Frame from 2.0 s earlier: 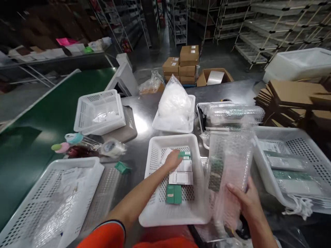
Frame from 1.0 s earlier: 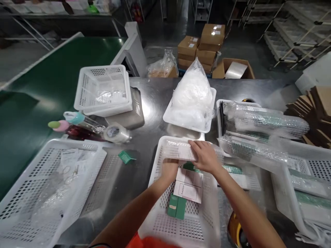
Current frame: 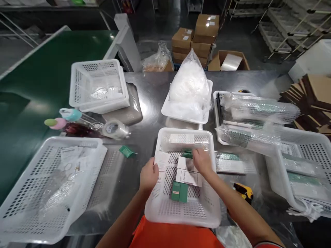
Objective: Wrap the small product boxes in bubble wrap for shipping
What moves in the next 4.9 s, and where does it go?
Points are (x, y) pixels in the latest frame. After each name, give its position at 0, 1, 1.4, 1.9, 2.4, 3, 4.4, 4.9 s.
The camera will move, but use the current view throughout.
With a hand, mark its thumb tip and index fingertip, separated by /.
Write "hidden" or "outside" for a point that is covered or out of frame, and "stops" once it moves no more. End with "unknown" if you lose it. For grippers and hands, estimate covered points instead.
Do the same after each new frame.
white paper slip: (162, 162) (141, 176) (133, 182) (133, 182) (133, 182) (133, 182) (133, 190) (116, 184)
bundle of white boxes: (188, 178) (188, 178) (192, 180) (193, 179) (199, 182) (116, 179) (114, 165) (114, 165)
bundle of white boxes: (187, 165) (187, 165) (192, 166) (194, 166) (197, 166) (114, 167) (116, 154) (116, 154)
bundle of green boxes: (187, 155) (189, 154) (198, 156) (223, 176) (252, 198) (134, 151) (145, 149) (145, 149)
bundle of green boxes: (179, 192) (179, 192) (179, 192) (179, 192) (179, 192) (179, 192) (172, 179) (141, 152)
right hand: (195, 153)/(192, 151) (199, 155)/(195, 149) (208, 159)/(206, 156) (222, 185)/(226, 176) (243, 211)/(247, 198) (144, 157)/(143, 147) (167, 182)/(177, 169) (139, 172)/(134, 157)

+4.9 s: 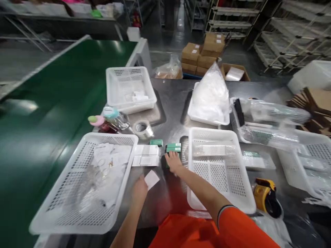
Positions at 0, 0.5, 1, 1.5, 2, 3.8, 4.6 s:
bubble-wrapped bundle of boxes: (213, 150) (213, 150) (213, 150) (217, 145) (216, 143) (212, 142) (216, 144)
bubble-wrapped bundle of green and white boxes: (257, 160) (255, 165) (259, 166) (252, 176) (211, 167) (198, 159) (212, 166)
bundle of green boxes: (172, 151) (173, 160) stops
white perforated plastic basket: (218, 170) (218, 170) (218, 170) (218, 170) (218, 170) (218, 170) (212, 172)
right hand: (171, 169)/(165, 155) (255, 168)/(253, 156) (260, 170)/(253, 156) (256, 180)/(255, 166) (218, 173)/(209, 157) (214, 147)/(207, 141) (216, 170)/(210, 154)

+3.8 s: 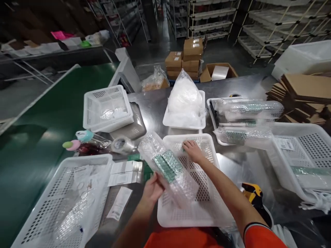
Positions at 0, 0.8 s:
bubble-wrapped bundle of green and white boxes: (169, 169) (189, 174)
left hand: (159, 173)/(165, 175) (192, 225)/(191, 209)
right hand: (189, 153)/(182, 147) (191, 178)/(184, 162)

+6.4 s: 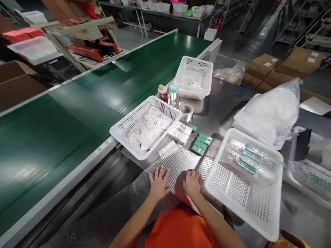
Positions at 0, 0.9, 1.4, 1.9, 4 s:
bundle of white boxes: (179, 136) (176, 134) (181, 163) (174, 168) (181, 165)
long bubble wrap sheet: (140, 196) (134, 206) (135, 204) (128, 207) (131, 205)
left hand: (169, 187)/(169, 170) (173, 189)/(169, 170) (172, 190)/(168, 169) (172, 188)/(165, 168) (182, 166)/(181, 172)
right hand: (186, 179)/(186, 171) (179, 139)/(179, 133) (183, 171)/(183, 167) (178, 175)/(177, 172) (184, 169)/(186, 163)

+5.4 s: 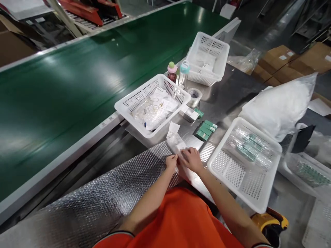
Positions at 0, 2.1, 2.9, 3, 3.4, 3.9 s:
bundle of white boxes: (179, 147) hidden (196, 156) stops
bundle of green boxes: (209, 127) (209, 127) (209, 127) (209, 127) (207, 126) (215, 117)
bundle of green boxes: (203, 134) (204, 134) (190, 140) (187, 141) (175, 157) (178, 158)
long bubble wrap sheet: (122, 193) hidden (186, 147) stops
right hand: (181, 158)/(182, 150) (192, 146)/(194, 139) (193, 145)/(192, 138) (196, 137)/(194, 133) (210, 126)/(207, 123) (215, 121)/(216, 113)

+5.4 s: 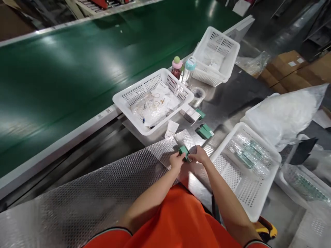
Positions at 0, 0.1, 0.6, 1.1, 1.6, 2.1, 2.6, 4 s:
bundle of white boxes: (186, 143) (187, 143) (184, 143) (174, 155) (173, 163) (181, 153) (175, 155) (181, 157)
long bubble wrap sheet: (111, 189) (116, 189) (116, 194) (81, 207) (79, 201) (97, 183) (83, 193) (94, 185)
right hand: (189, 155)/(193, 150) (189, 156)/(194, 149) (185, 158)/(191, 151) (176, 164)/(175, 161) (176, 166)/(181, 153) (187, 160)/(193, 149) (175, 161)/(189, 152) (181, 162)/(188, 150)

